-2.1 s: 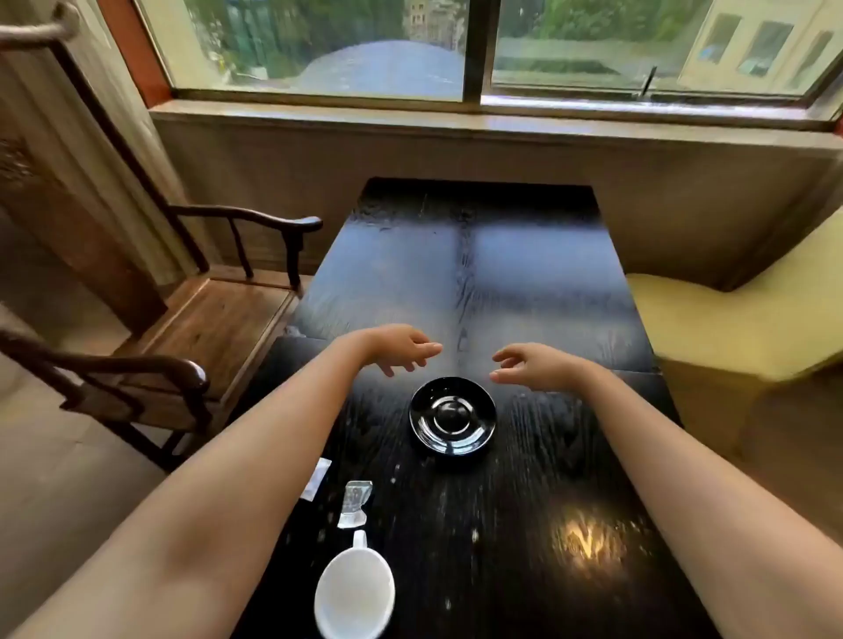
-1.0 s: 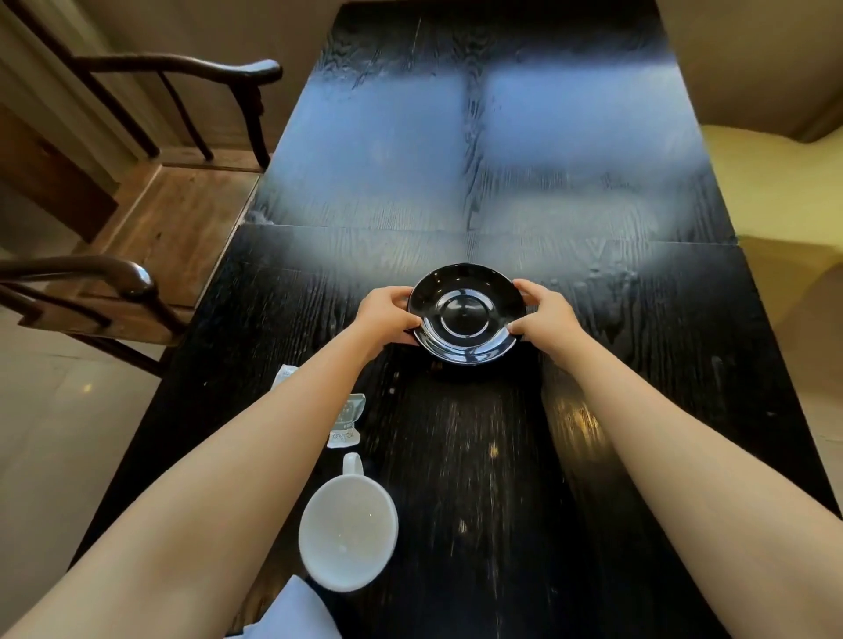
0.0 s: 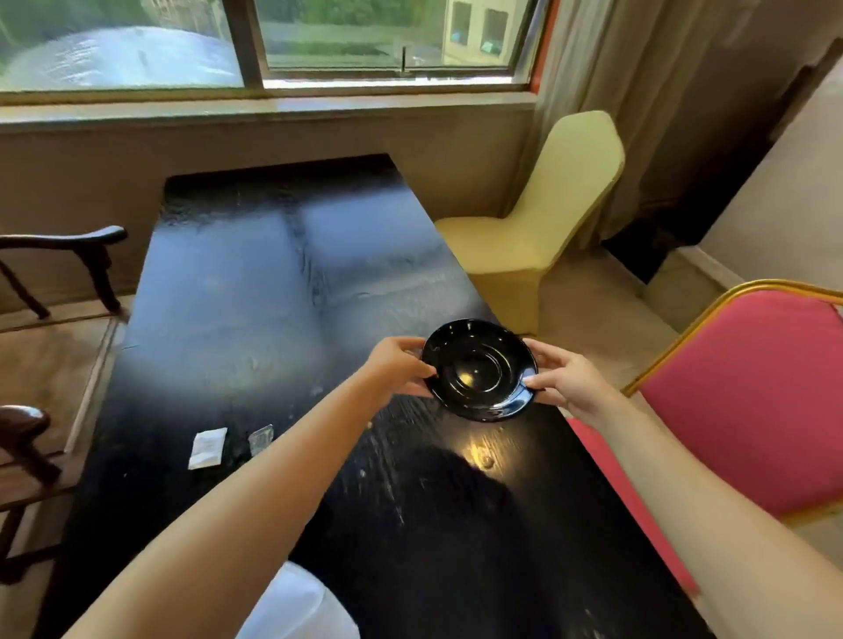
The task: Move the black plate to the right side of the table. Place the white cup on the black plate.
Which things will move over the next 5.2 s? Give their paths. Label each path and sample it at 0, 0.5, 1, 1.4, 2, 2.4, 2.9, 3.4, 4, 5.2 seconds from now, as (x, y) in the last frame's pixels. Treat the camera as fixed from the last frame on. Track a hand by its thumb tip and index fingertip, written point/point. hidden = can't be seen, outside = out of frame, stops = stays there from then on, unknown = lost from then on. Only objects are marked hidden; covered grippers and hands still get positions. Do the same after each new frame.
black plate: (479, 370) (567, 506) (575, 536) (565, 528) stops
white cup: (285, 493) (285, 493) (285, 493) (285, 493) (285, 493) (285, 493) (285, 493) (284, 492) (306, 470) (600, 514)
left hand: (431, 378)/(434, 348) (526, 518)/(518, 477) (534, 547)/(521, 507) (501, 507)/(487, 484) (356, 503)/(354, 493) (231, 508)/(230, 494) (262, 549)/(247, 495) (268, 534)/(273, 471) (332, 516)/(288, 445) (643, 559)/(584, 491)
right hand: (527, 387)/(521, 344) (625, 528)/(609, 476) (634, 549)/(611, 500) (629, 534)/(614, 490) (447, 473)/(436, 444) (330, 453)/(322, 434) (332, 469)/(302, 451) (322, 497)/(285, 465) (339, 486)/(309, 442) (629, 500)/(611, 489)

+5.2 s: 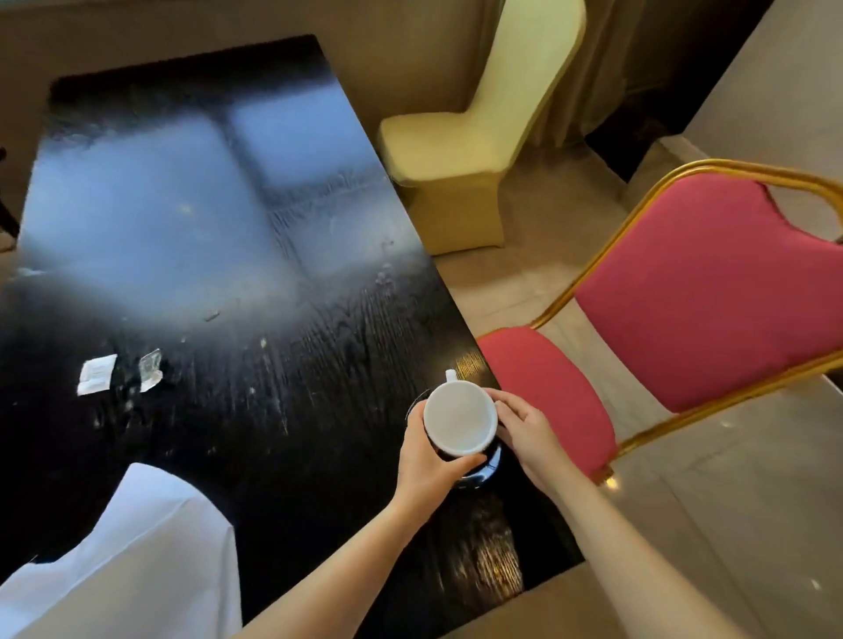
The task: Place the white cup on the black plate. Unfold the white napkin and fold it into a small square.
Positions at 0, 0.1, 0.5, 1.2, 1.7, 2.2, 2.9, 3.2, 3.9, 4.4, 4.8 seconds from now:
white napkin: (138, 564) (138, 564) (138, 564) (138, 564) (138, 564) (138, 564) outside outside outside outside outside
left hand: (488, 457)/(442, 397) (488, 462)/(444, 405) (488, 462)/(440, 414) (480, 462)/(416, 400) (290, 427)/(276, 409) (35, 563)/(27, 544) (16, 619)/outside outside outside outside outside
right hand: (494, 403)/(477, 394) (493, 411)/(475, 400) (490, 413)/(471, 403) (490, 406)/(478, 393) (372, 354)/(369, 350) (159, 458)/(187, 452) (129, 522)/(138, 512) (111, 516)/(145, 510) outside outside outside

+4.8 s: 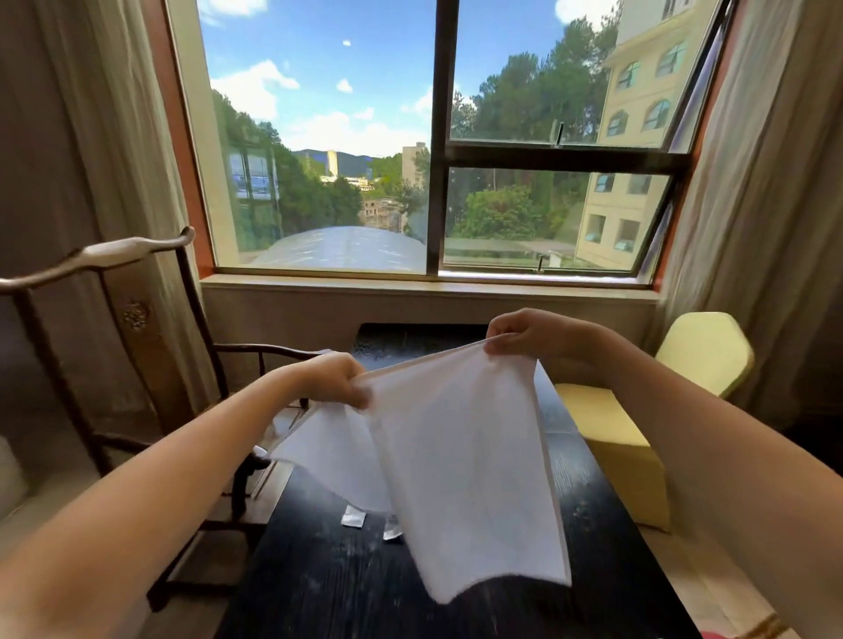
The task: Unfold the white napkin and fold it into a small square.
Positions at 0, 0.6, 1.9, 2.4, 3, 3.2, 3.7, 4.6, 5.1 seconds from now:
white napkin: (454, 455) (438, 432) (436, 601) (433, 620) (421, 574) (418, 574) (421, 586) (428, 522) (451, 530)
left hand: (366, 403)/(361, 405) (331, 339)/(331, 344) outside outside (317, 542)/(318, 542) (321, 534)/(324, 536) (324, 537)/(323, 532) (317, 507)/(319, 506) (314, 496)/(317, 506)
right hand: (484, 346)/(492, 355) (540, 336)/(543, 345) outside outside (502, 507)/(503, 521) (493, 505)/(499, 524) (491, 514)/(490, 502) (521, 465)/(523, 471) (566, 458)/(560, 466)

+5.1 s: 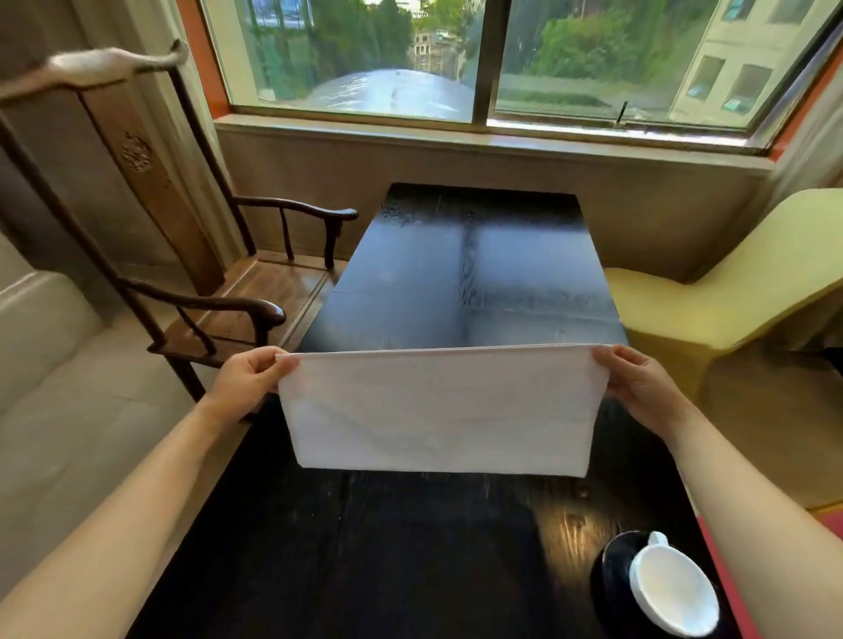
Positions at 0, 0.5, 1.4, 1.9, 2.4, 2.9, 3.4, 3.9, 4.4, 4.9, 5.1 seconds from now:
white napkin: (444, 410) (425, 527) (420, 530) (421, 525) (420, 522) (420, 523) (419, 523) (420, 522) (419, 490) (414, 479) (416, 481)
left hand: (297, 359)/(302, 369) (271, 466)/(280, 472) (312, 459)/(310, 460) (370, 522)/(360, 490) (362, 533)/(348, 501) (337, 541)/(318, 507) (409, 589)/(404, 539) (267, 608)/(304, 563) (298, 483)/(304, 491) (307, 454)/(299, 469) (306, 465)/(297, 467)
right hand: (597, 349)/(588, 357) (574, 454)/(564, 455) (527, 457)/(529, 463) (396, 515)/(398, 481) (401, 531)/(410, 493) (462, 553)/(469, 508) (440, 611)/(435, 556) (545, 597)/(511, 561) (525, 470)/(523, 484) (522, 448)/(528, 461) (523, 453)/(533, 452)

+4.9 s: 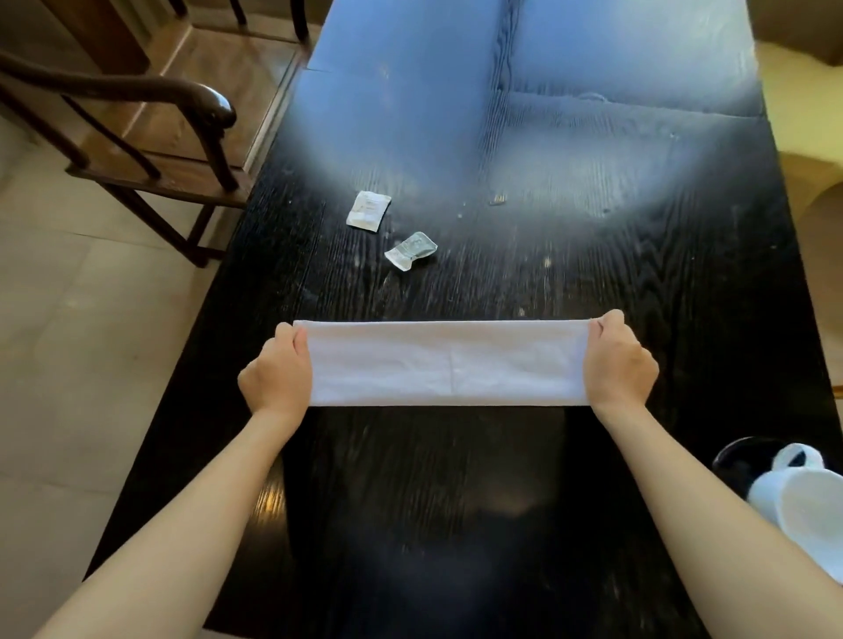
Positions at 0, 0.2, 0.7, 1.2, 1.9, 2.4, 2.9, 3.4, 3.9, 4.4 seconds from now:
white napkin: (448, 362) (450, 365) (456, 365) (453, 368) (447, 347) (448, 375) (445, 378) (405, 377) (404, 376) (404, 387)
left hand: (293, 330)/(286, 348) (295, 344)/(283, 346) (373, 360)/(355, 318) (366, 405)/(350, 337) (287, 355)/(303, 345) (299, 352)/(296, 333) (433, 378)/(432, 337) (429, 381)/(425, 336) (360, 365)/(338, 326) (307, 351)/(308, 348)
right hand: (604, 322)/(608, 338) (604, 328)/(618, 325) (434, 374)/(430, 331) (545, 382)/(557, 323) (603, 360)/(596, 354) (597, 359)/(593, 356) (590, 376)/(576, 338) (447, 383)/(469, 348) (451, 373)/(463, 327) (443, 396)/(471, 353)

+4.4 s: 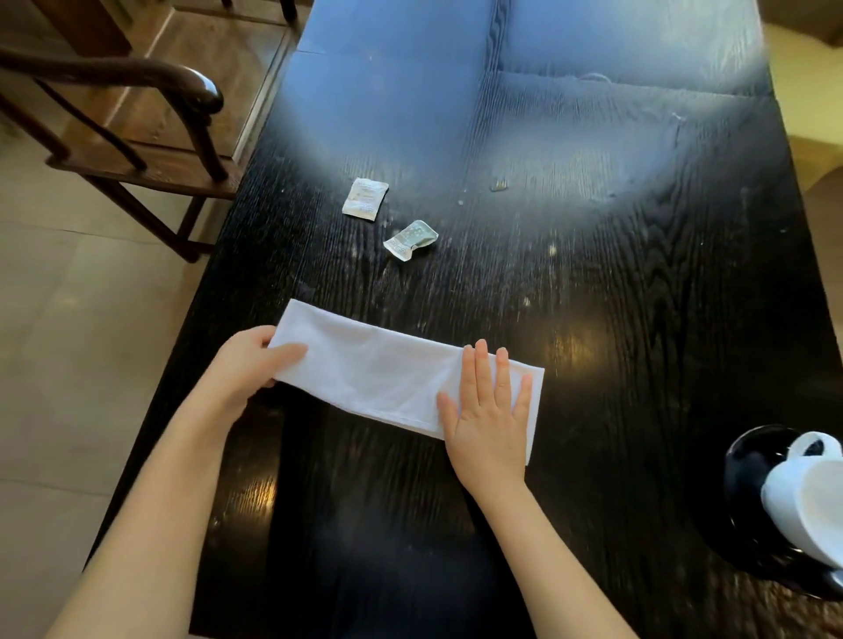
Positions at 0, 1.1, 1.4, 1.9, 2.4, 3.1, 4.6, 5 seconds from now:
white napkin: (406, 381) (436, 412) (435, 412) (432, 412) (436, 415) (490, 443) (483, 455) (487, 445)
left hand: (304, 346)/(304, 343) (429, 427)/(406, 389) (427, 422)/(398, 387) (389, 396)/(362, 351) (384, 364)/(364, 335) (463, 453)/(472, 420) (477, 417)/(470, 409) (457, 390)/(471, 413)
right hand: (446, 390)/(475, 345) (448, 390)/(442, 345) (444, 396)/(440, 350) (442, 395)/(438, 350) (464, 416)/(459, 365) (533, 357)/(494, 383) (521, 406)/(536, 389) (522, 386)/(512, 420)

